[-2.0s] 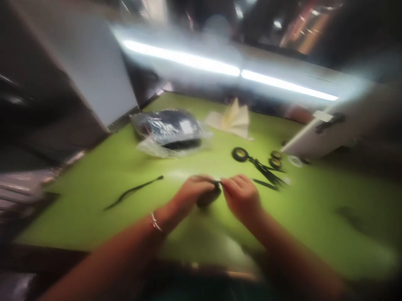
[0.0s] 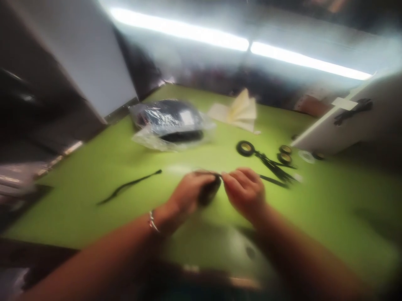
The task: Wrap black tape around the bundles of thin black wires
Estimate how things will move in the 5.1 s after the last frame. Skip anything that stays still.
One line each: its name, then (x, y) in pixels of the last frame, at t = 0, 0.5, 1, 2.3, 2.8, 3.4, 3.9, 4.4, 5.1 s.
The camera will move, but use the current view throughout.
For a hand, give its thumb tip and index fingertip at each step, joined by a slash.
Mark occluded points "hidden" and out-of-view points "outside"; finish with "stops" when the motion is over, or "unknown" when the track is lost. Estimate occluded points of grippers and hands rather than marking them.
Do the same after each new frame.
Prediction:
black tape roll: (209, 189) (209, 191) hidden hidden (216, 194) (210, 189) (213, 190) (213, 196) (212, 196)
left hand: (219, 179)/(219, 180) (218, 174)/(217, 181) (223, 177)/(219, 177) (220, 175)/(217, 176) (224, 185)/(220, 169) (220, 175)/(222, 172) (221, 176)/(221, 176) (224, 179)/(223, 174) (217, 170)/(213, 181)

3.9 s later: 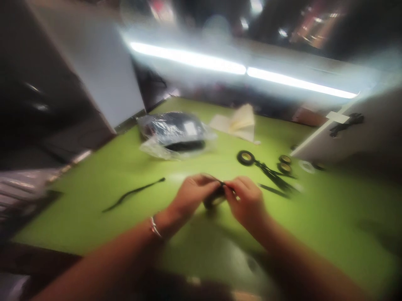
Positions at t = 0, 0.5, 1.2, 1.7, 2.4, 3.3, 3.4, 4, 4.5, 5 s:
black tape roll: (214, 197) (214, 204) (213, 204) (212, 204) (209, 202) (214, 204) (212, 206) (210, 205) (209, 207) (212, 202)
left hand: (222, 184)/(222, 184) (225, 187)/(224, 182) (218, 179)/(214, 189) (220, 181)/(220, 185) (219, 181)/(218, 172) (220, 183)/(219, 177) (220, 183)/(220, 183) (223, 187)/(223, 187) (218, 178)/(218, 192) (217, 184)/(218, 189)

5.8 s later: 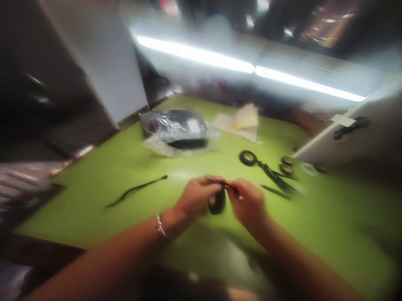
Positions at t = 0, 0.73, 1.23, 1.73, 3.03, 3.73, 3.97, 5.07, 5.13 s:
black tape roll: (217, 200) (208, 202) (224, 199) (219, 200) (211, 202) stops
left hand: (222, 187)/(225, 181) (217, 186)/(219, 187) (229, 186)/(229, 181) (222, 189)/(227, 185) (224, 184)/(223, 191) (224, 182)/(219, 193) (220, 176)/(215, 189) (224, 189)/(224, 188) (224, 189)/(224, 188)
right hand: (229, 187)/(225, 187) (223, 191)/(220, 193) (232, 186)/(229, 186) (233, 186)/(229, 187) (232, 187)/(227, 185) (230, 187)/(227, 190) (228, 190)/(222, 190) (232, 184)/(225, 184) (232, 184)/(226, 184)

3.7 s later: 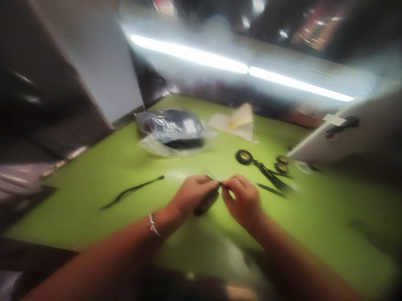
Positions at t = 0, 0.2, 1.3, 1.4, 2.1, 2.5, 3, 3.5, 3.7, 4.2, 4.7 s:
left hand: (220, 181)/(215, 192) (216, 175)/(211, 188) (220, 188)/(220, 187) (220, 188)/(220, 187) (210, 181)/(213, 180) (220, 180)/(218, 183) (218, 180)/(216, 183) (221, 182)/(220, 177) (220, 185)/(220, 186) (217, 179)/(216, 188) (218, 179)/(213, 188)
right hand: (225, 186)/(223, 189) (224, 188)/(218, 189) (228, 183)/(221, 183) (228, 183)/(222, 183) (226, 187)/(217, 181) (227, 186)/(219, 181) (224, 187)/(218, 184) (225, 182)/(223, 186) (226, 182)/(224, 185) (226, 185)/(221, 181) (223, 186)/(217, 183)

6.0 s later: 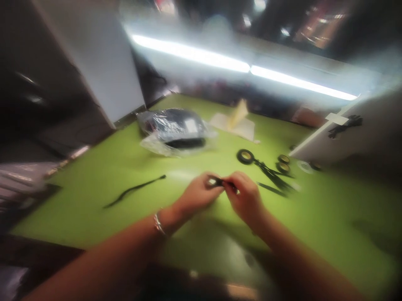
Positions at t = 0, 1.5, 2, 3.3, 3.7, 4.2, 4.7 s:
bundle of thin black wires: (222, 182) (220, 184) (222, 182) (222, 182) (219, 183) (219, 185) (216, 188)
left hand: (226, 187)/(223, 182) (222, 183)/(220, 185) (219, 183)/(219, 180) (220, 178)/(215, 190) (219, 181)/(219, 186) (221, 186)/(219, 192) (220, 192)/(223, 186)
right hand: (226, 182)/(223, 185) (226, 188)/(219, 184) (223, 185)/(220, 184) (228, 187)/(219, 182) (221, 187)/(213, 182) (222, 192)/(221, 194) (219, 194)/(219, 194)

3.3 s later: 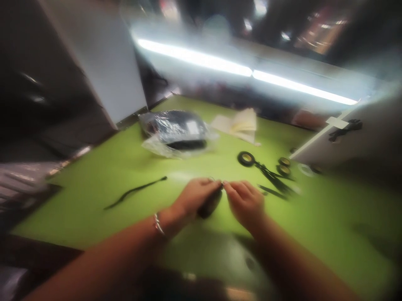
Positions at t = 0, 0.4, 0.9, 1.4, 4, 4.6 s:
black tape roll: (209, 203) (213, 202) (217, 201) (218, 205) (203, 200) (208, 205)
bundle of thin black wires: (222, 184) (220, 185) (219, 187) (217, 190) (241, 185) (230, 189)
left hand: (221, 180)/(216, 192) (220, 183)/(220, 188) (222, 188)/(219, 195) (220, 194)/(224, 189) (217, 216)/(220, 203) (225, 185)/(225, 188)
right hand: (229, 189)/(220, 184) (222, 190)/(214, 184) (223, 195)/(221, 197) (220, 196)/(219, 196) (239, 181)/(230, 174) (234, 191)/(227, 174)

